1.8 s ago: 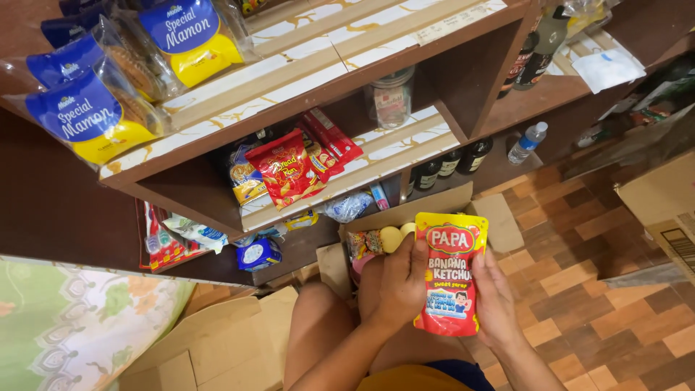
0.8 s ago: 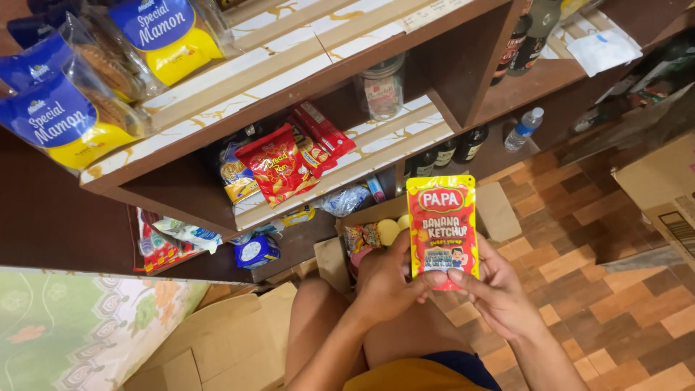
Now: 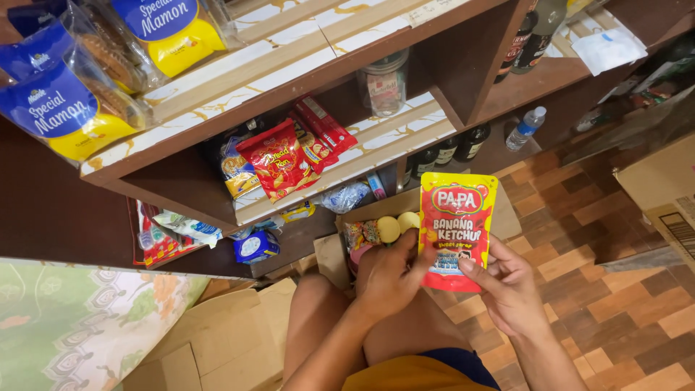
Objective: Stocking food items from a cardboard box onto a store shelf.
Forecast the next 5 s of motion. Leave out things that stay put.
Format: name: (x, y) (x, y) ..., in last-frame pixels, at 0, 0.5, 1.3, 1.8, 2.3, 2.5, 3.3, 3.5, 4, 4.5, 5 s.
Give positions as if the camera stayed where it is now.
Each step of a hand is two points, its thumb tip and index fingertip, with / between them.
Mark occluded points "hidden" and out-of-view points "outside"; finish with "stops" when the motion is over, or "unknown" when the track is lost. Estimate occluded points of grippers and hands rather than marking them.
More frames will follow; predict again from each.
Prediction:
red and yellow Papa banana ketchup pouch: (456, 231) (458, 232) (443, 259) (446, 278) (432, 268) (446, 253) (447, 244) (437, 236) (440, 224) (392, 136) outside
left hand: (446, 269)/(436, 235) (422, 239)/(424, 247) (417, 225)/(422, 228) (435, 248)/(435, 252) (404, 220)/(419, 234) (399, 221)/(417, 232) (420, 234)/(420, 244) (411, 230)/(414, 234) (452, 292)/(417, 222) (396, 191)/(375, 141) (312, 39)/(290, 1)
right hand: (466, 264)/(463, 229) (466, 267)/(465, 229) (465, 263)/(456, 242) (485, 250)/(472, 251) (453, 278)/(438, 261) (467, 265)/(452, 250) (469, 241)/(463, 227) (476, 245)/(461, 231) (456, 259)/(442, 256) (412, 169)/(409, 138) (337, 13)/outside

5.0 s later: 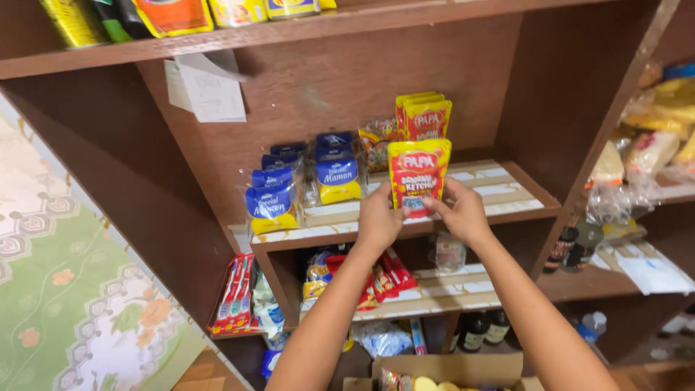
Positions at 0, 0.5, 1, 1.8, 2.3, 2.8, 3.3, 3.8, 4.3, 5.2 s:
red and yellow Papa banana ketchup pouch: (419, 178) (423, 167) (419, 151) stops
left hand: (409, 207)/(401, 186) (417, 206)/(406, 188) (414, 200)/(401, 188) (414, 200)/(417, 196) (427, 200)/(421, 193) (426, 201)/(416, 182) (423, 200)/(411, 185) (423, 201)/(415, 188) (424, 196)/(410, 180) (426, 201)/(418, 184)
right hand: (426, 197)/(430, 182) (432, 197)/(426, 182) (434, 196)/(433, 188) (431, 196)/(447, 166) (427, 201)/(430, 193) (430, 189)/(432, 180) (434, 188)/(434, 178) (431, 192)/(432, 184) (457, 141)/(446, 153) (464, 126)/(418, 134)

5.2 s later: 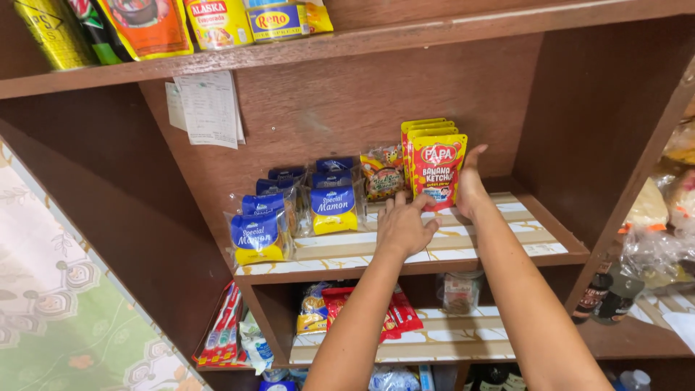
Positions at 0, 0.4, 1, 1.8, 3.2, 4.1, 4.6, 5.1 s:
red and yellow Papa banana ketchup pouch: (438, 172) (437, 172) (438, 170) (436, 231) stops
left hand: (439, 223)/(431, 204) (439, 222)/(430, 202) (440, 222)/(432, 204) (450, 247)/(448, 240) outside outside outside outside
right hand: (484, 143)/(435, 150) (486, 145)/(436, 155) (491, 147)/(471, 164) (516, 239)/(513, 225) outside outside outside outside

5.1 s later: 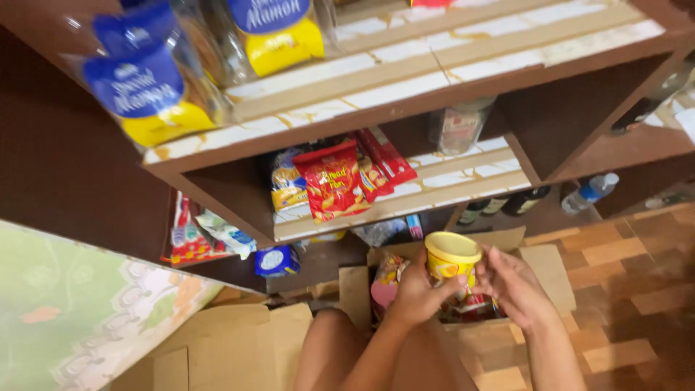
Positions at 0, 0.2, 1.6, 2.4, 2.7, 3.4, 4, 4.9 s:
yellow Star margarine tub with yellow lid: (451, 258) (465, 264) (512, 276) (485, 238) (433, 119) (370, 64) (354, 27) outside
left hand: (466, 282)/(455, 243) (448, 282)/(440, 247) (481, 298)/(455, 236) (457, 248)/(435, 188) (425, 158)/(361, 86) (359, 91)/(336, 61) (355, 71)/(342, 71) (359, 44)/(353, 29)
right hand: (493, 253)/(477, 254) (484, 265)/(483, 233) (538, 288)/(506, 264) (493, 243)/(516, 187) (439, 138)/(476, 69) (387, 88)/(408, 66) (382, 62)/(413, 56) (381, 62)/(383, 27)

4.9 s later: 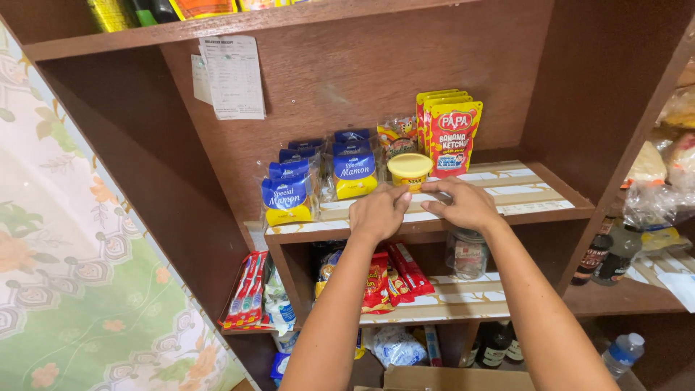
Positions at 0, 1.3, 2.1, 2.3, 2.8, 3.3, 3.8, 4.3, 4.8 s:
yellow Star margarine tub with yellow lid: (409, 173) (405, 157) (391, 177) stops
left hand: (409, 195)/(406, 187) (419, 189)/(399, 163) (424, 248)/(419, 222) (442, 332)/(439, 306) outside outside outside outside outside
right hand: (423, 207)/(425, 187) (425, 188)/(410, 174) (435, 246)/(442, 224) (439, 324)/(440, 301) outside outside outside outside outside

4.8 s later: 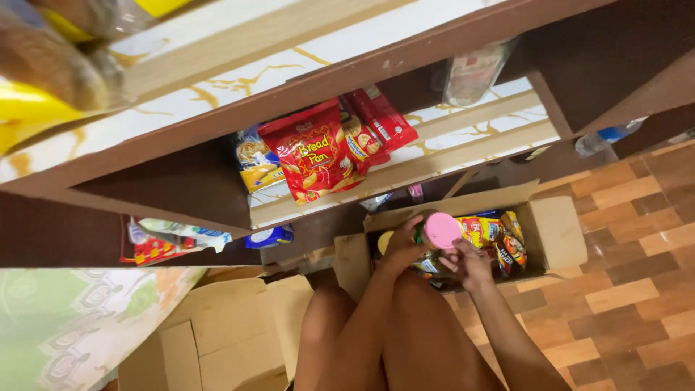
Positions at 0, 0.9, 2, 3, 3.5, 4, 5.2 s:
Star margarine tub with pink lid: (440, 231) (533, 320) (565, 359) (586, 334) (421, 84) outside outside
left hand: (425, 238)/(422, 218) (504, 317)/(511, 295) (510, 333)/(518, 298) (531, 315)/(505, 273) (375, 65)/(350, 35) outside outside
right hand: (456, 243)/(455, 240) (564, 319)/(552, 273) (605, 361)/(605, 317) (567, 306)/(594, 259) (417, 44)/outside outside outside

